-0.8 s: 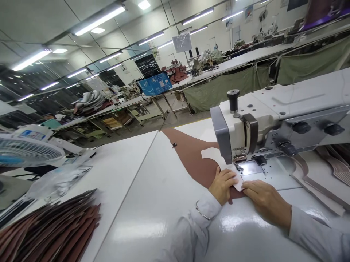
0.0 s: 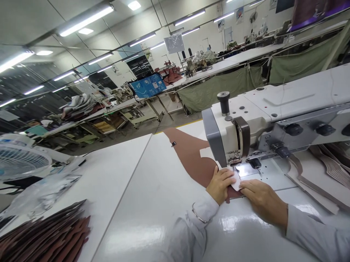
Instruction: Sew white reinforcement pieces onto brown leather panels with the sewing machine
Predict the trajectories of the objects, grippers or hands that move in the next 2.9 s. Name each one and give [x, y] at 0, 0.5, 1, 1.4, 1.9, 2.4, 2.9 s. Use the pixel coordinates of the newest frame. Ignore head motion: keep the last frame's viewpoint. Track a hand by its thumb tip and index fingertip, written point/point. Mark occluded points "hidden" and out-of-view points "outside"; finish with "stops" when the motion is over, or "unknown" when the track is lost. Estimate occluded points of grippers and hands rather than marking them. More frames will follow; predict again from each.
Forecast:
curved white reinforcement piece: [219, 164] [218, 163] [220, 167] [225, 171] [227, 172] [225, 171] [223, 168]
left hand: [232, 184]/[237, 183] [232, 184]/[236, 183] [239, 185]/[236, 182] [240, 187]/[239, 187] [239, 188]/[239, 188] [239, 193]/[243, 187] [233, 182]/[238, 182]
right hand: [247, 190]/[239, 193] [247, 189]/[239, 193] [243, 190]/[241, 194] [250, 202]/[245, 199] [255, 195]/[245, 191] [254, 197]/[245, 195] [252, 184]/[241, 184]

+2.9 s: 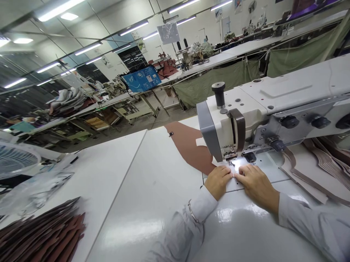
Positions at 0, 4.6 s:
left hand: [228, 176]/[234, 176] [264, 188]/[253, 166]
right hand: [247, 178]/[237, 178] [260, 163]/[256, 161]

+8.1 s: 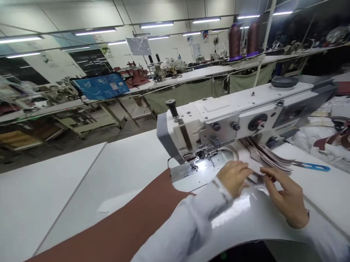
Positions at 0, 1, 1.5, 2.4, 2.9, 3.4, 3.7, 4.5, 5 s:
brown leather panel: [129, 227] [129, 227] [105, 231] [135, 182] [136, 181] [136, 182] [138, 175] [148, 160] [148, 158]
curved white reinforcement piece: hidden [195, 191] [151, 189] [176, 175] [174, 174] [174, 174] [176, 167] [181, 165] [180, 165]
left hand: [249, 188]/[252, 175] [180, 184]/[189, 187] [157, 221]/[167, 212] [184, 198]/[190, 191] [183, 198]/[189, 190] [183, 199]/[189, 190] [186, 190]/[192, 181] [189, 182]/[195, 174] [190, 180]/[195, 172]
right hand: [268, 177]/[262, 169] [247, 176]/[245, 163] [199, 213]/[190, 206] [192, 206]/[190, 211] [191, 205]/[190, 210] [192, 204]/[189, 210] [193, 194]/[192, 199] [194, 186]/[194, 192] [194, 185]/[193, 191]

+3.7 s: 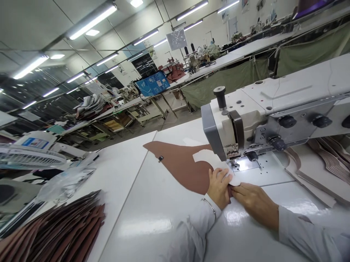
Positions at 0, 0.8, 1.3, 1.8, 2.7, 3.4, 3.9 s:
brown leather panel: [184, 164] [192, 151] [192, 149] [193, 149] [197, 147] [194, 148] [192, 146]
curved white reinforcement piece: [215, 160] [221, 160] [220, 159] [221, 159] [223, 162] [225, 163] [222, 161]
left hand: [227, 187]/[233, 178] [229, 178]/[236, 171] [229, 176]/[236, 170] [230, 177]/[236, 172] [239, 175]/[236, 177] [239, 180]/[238, 178] [233, 174]/[236, 173]
right hand: [236, 194]/[234, 199] [237, 186]/[236, 191] [237, 184]/[235, 190] [236, 185]/[233, 188] [236, 195]/[227, 186] [251, 183]/[243, 180] [248, 176]/[240, 176]

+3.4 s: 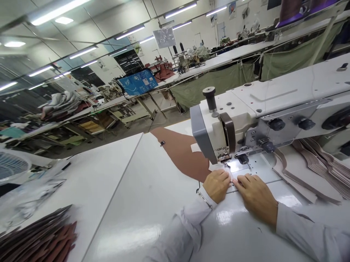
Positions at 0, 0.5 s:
left hand: [231, 183]/[230, 181] [224, 177]/[228, 176]
right hand: [242, 186]/[235, 183] [239, 179]/[231, 178]

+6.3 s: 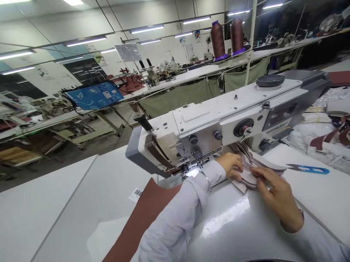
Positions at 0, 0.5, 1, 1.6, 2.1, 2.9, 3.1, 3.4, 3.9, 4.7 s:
brown leather panel: [142, 218] [142, 218] outside [91, 244] [93, 242] [125, 193] [125, 191] [124, 192] [132, 179] [133, 177]
curved white reinforcement piece: [247, 177] [232, 186] [125, 232] [157, 197] [155, 198] [166, 185] [166, 185] [165, 185] [167, 178] [168, 178]
left hand: [241, 178]/[242, 173] [214, 182]/[222, 180] [123, 253]/[136, 239] [166, 224]/[174, 213] [168, 222]/[174, 210] [175, 210]/[180, 200] [175, 211]/[180, 201] [173, 210]/[180, 201] [180, 198]/[184, 191] [186, 198]/[186, 189]
right hand: [261, 179]/[252, 171] [238, 185]/[233, 171] [189, 237]/[179, 209] [176, 235]/[173, 238] [176, 237]/[170, 237] [180, 223]/[171, 224] [179, 224]/[171, 225] [179, 225]/[170, 223] [181, 212]/[172, 212] [180, 209]/[176, 213]

